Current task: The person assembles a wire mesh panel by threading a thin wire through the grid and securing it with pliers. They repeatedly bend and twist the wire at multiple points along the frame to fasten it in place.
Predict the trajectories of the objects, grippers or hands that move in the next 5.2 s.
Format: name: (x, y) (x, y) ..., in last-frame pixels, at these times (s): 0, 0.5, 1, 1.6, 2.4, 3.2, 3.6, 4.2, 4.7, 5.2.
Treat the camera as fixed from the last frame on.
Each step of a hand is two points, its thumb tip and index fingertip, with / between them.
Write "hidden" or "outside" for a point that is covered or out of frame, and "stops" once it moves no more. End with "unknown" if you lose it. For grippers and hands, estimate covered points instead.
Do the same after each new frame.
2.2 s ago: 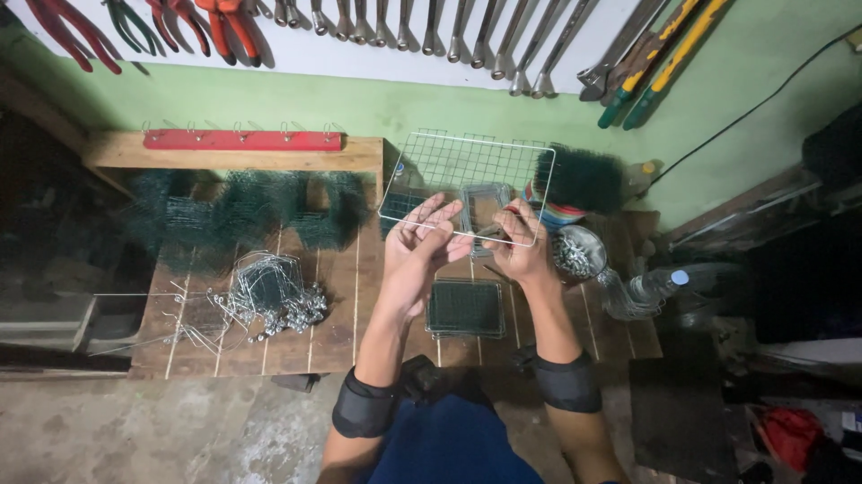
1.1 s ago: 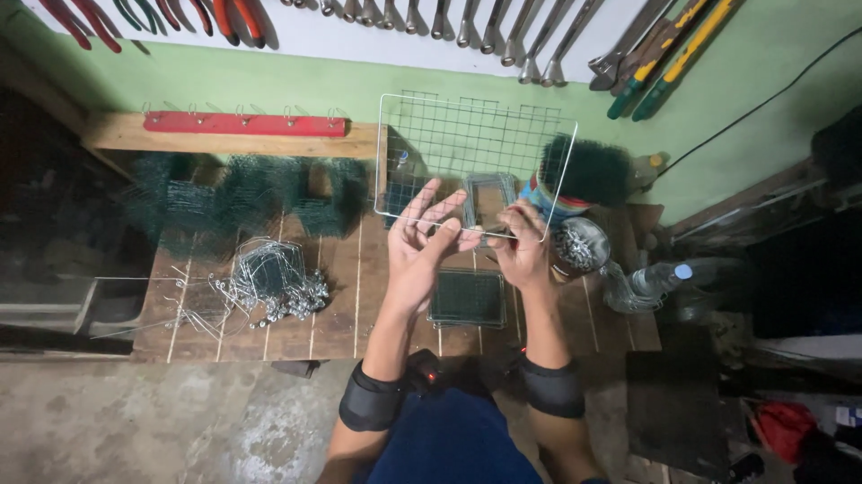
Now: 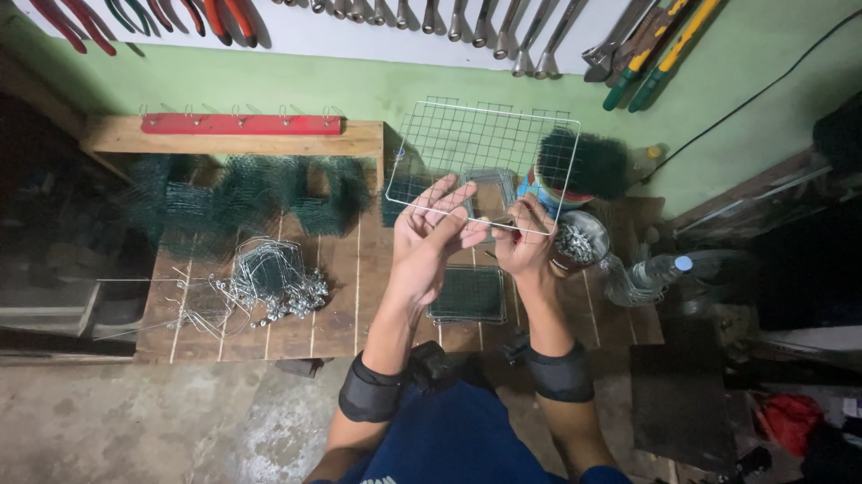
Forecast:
wire mesh panel with silver frame: (485, 161) (461, 129) (485, 132) (586, 142) (641, 158) (624, 153) (625, 155) (648, 159) (603, 148) (595, 138)
red-handled needle-nose pliers: (509, 226) (521, 229) (558, 209) (645, 226) (703, 239) (621, 232) (622, 234) (639, 226) (611, 227) (566, 229)
left hand: (459, 212)/(453, 176) (453, 195)/(434, 152) (480, 196)/(463, 149) (512, 192)/(486, 152) (589, 219)/(588, 178) (579, 211)/(573, 174) (588, 212)/(582, 175) (598, 216)/(601, 190) (573, 205)/(565, 172) (566, 202)/(553, 169)
right hand: (493, 230)/(507, 217) (494, 217)/(507, 212) (545, 190)/(543, 187) (630, 204)/(631, 199) (688, 215)/(686, 210) (580, 223)/(601, 217) (584, 220)/(600, 219) (607, 219)/(616, 219) (595, 227)/(590, 225) (582, 218)/(556, 232)

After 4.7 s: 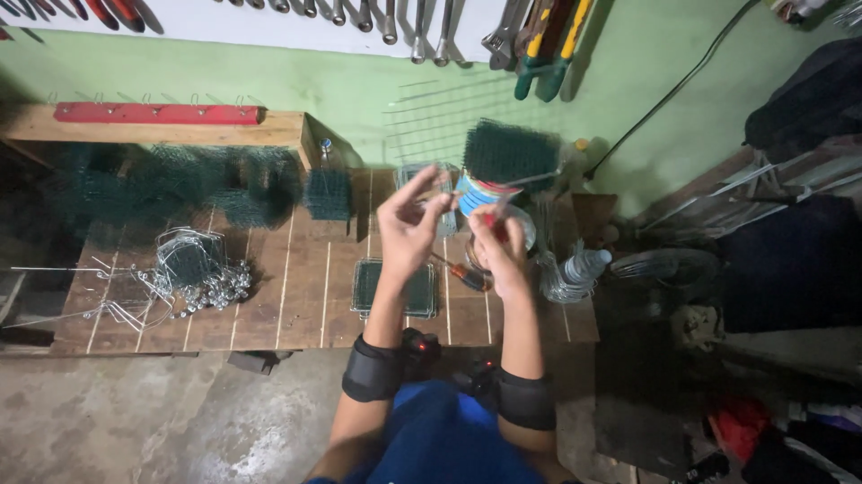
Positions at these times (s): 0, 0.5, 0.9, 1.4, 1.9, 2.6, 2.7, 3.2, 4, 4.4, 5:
wire mesh panel with silver frame: (474, 140) (468, 130) (469, 132) (467, 146) (485, 164) (485, 147) (484, 144) (495, 158) (484, 174) (498, 192) (508, 178)
red-handled needle-nose pliers: (493, 219) (453, 222) (451, 226) (451, 220) (482, 229) (476, 226) (475, 227) (461, 230) (481, 243) (488, 245) (484, 239)
left hand: (445, 197)/(435, 163) (440, 194)/(427, 161) (438, 196)/(432, 167) (430, 201)/(428, 174) (441, 214)/(438, 182) (445, 211)/(436, 179) (445, 212)/(435, 179) (432, 222)/(435, 198) (432, 224)/(425, 186) (437, 230)/(434, 190) (448, 228)/(439, 186)
right hand: (474, 219)/(475, 218) (464, 210)/(446, 225) (464, 208)/(447, 234) (455, 213)/(440, 222) (465, 220)/(469, 213) (466, 222)/(458, 218) (467, 223)/(458, 222) (461, 228)/(446, 243) (459, 238)/(467, 220) (460, 245)/(471, 224) (466, 237)/(473, 226)

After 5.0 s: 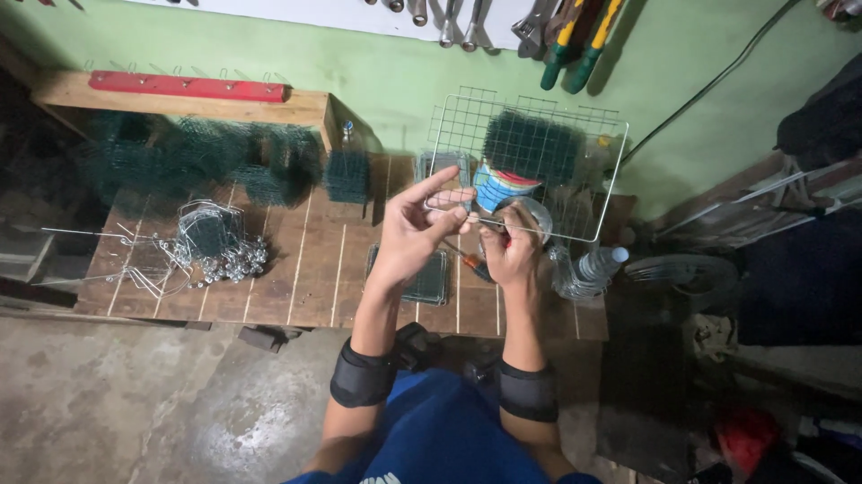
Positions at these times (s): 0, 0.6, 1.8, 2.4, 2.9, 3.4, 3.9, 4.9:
wire mesh panel with silver frame: (525, 164) (498, 143) (420, 177) (398, 168) (334, 74) (302, 51) (311, 69) (288, 78)
red-handled needle-nose pliers: (496, 226) (573, 219) (508, 197) (471, 175) (431, 164) (396, 142) (390, 163) (366, 178)
left hand: (460, 212)/(454, 168) (444, 197)/(412, 137) (379, 179)/(338, 121) (359, 157)/(357, 130) (285, 118)/(275, 116) (267, 120)/(226, 75) (275, 131)/(231, 94) (279, 145)/(279, 108)
right hand: (477, 222)/(486, 212) (582, 205)/(559, 204) (486, 187)/(483, 189) (449, 164)/(457, 150) (403, 154)/(421, 132) (365, 125)/(389, 91) (362, 148)/(369, 133) (344, 159)/(346, 149)

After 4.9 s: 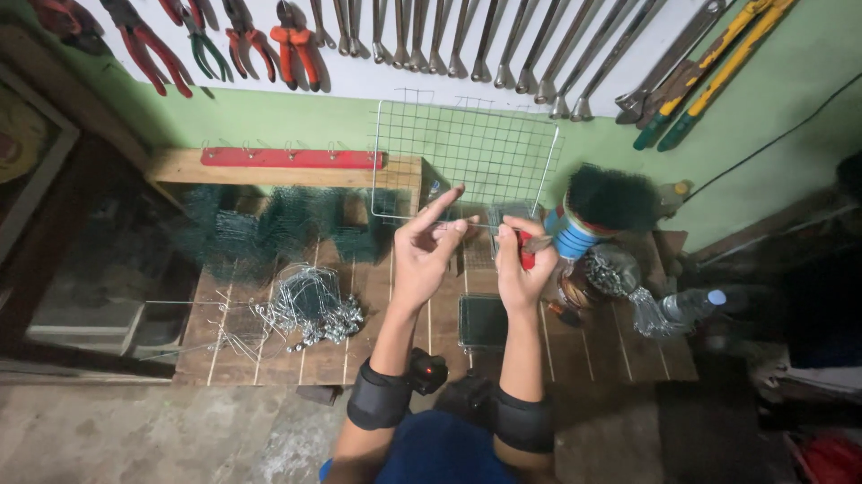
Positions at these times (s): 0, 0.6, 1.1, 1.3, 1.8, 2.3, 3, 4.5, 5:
wire mesh panel with silver frame: (462, 163) (460, 171) (471, 184) (476, 183) (483, 188) (463, 168) (526, 166) (573, 191) (581, 188)
red-handled needle-nose pliers: (528, 246) (519, 262) (524, 274) (528, 272) (532, 259) (545, 250) (548, 241) (588, 249) (605, 253)
left hand: (461, 223)/(458, 189) (465, 230)/(455, 195) (477, 242)/(467, 209) (478, 243)/(470, 212) (481, 244)/(478, 217) (477, 224)/(465, 194) (543, 220)/(527, 189) (592, 240)/(591, 217) (604, 236)/(592, 211)
right hand: (504, 229)/(507, 220) (485, 240)/(502, 237) (498, 249)/(512, 244) (500, 248)/(515, 241) (502, 242)/(519, 238) (563, 234)/(549, 225) (552, 240)/(533, 239) (593, 247)/(568, 243) (606, 248)/(579, 247)

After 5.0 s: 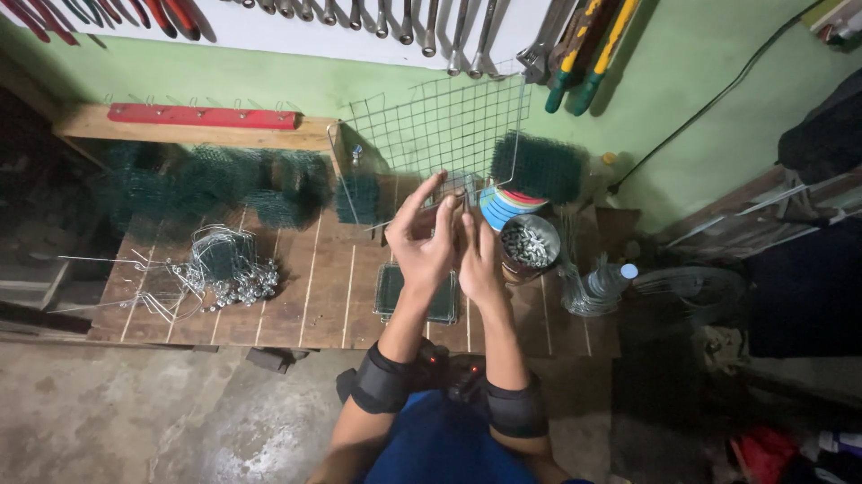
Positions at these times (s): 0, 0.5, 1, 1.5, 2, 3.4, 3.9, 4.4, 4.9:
wire mesh panel with silver frame: (434, 151) (453, 160) (459, 155) (447, 154) (426, 141) (480, 151) (516, 148) (523, 141) (523, 136)
red-handled needle-nose pliers: (470, 222) (468, 214) (500, 233) (487, 224) (476, 215) (546, 224) (568, 230) (572, 221) (574, 222)
left hand: (450, 201)/(436, 174) (448, 206)/(443, 182) (456, 212)/(446, 174) (460, 213)/(441, 175) (453, 206)/(431, 178) (475, 212)/(462, 171) (440, 196)/(433, 165) (444, 192)/(436, 156) (447, 188)/(438, 153)
right hand: (467, 215)/(448, 215) (468, 217)/(450, 227) (480, 224)/(491, 207) (484, 218)/(482, 217) (471, 213)/(465, 216) (530, 211)/(526, 218) (561, 209)/(547, 212) (566, 201)/(554, 204) (560, 203)/(553, 202)

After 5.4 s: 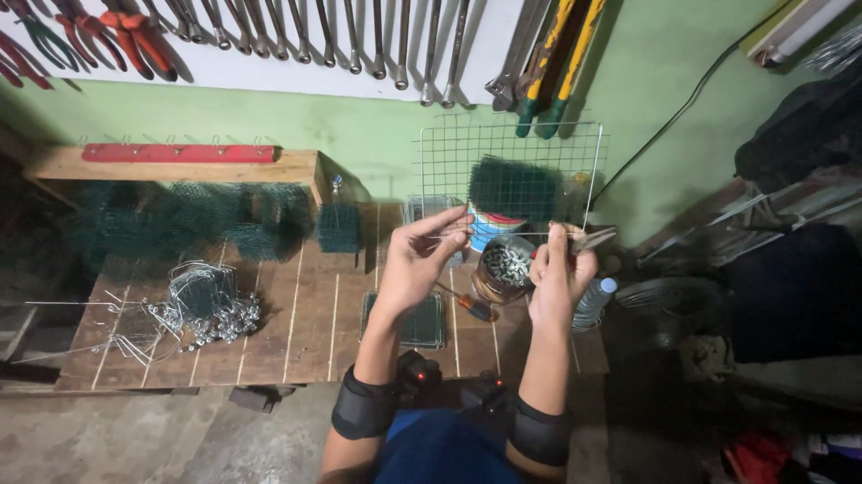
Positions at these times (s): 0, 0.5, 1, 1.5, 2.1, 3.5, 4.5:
wire mesh panel with silver frame: (509, 179) (472, 173) (474, 174) (491, 171) (513, 199) (492, 170) (447, 177)
red-handled needle-nose pliers: (571, 246) (521, 244) (498, 260) (494, 256) (499, 254) (464, 237) (435, 244)
left hand: (462, 235)/(463, 205) (442, 230)/(438, 202) (442, 235)/(437, 208) (454, 235)/(452, 209) (463, 246)/(467, 228) (439, 234)/(442, 212) (388, 228)/(395, 199)
right hand: (558, 228)/(554, 228) (487, 242)/(501, 215) (461, 243)/(477, 245) (470, 240)/(472, 234) (482, 241)/(488, 245) (465, 240)/(445, 249) (411, 232)/(433, 222)

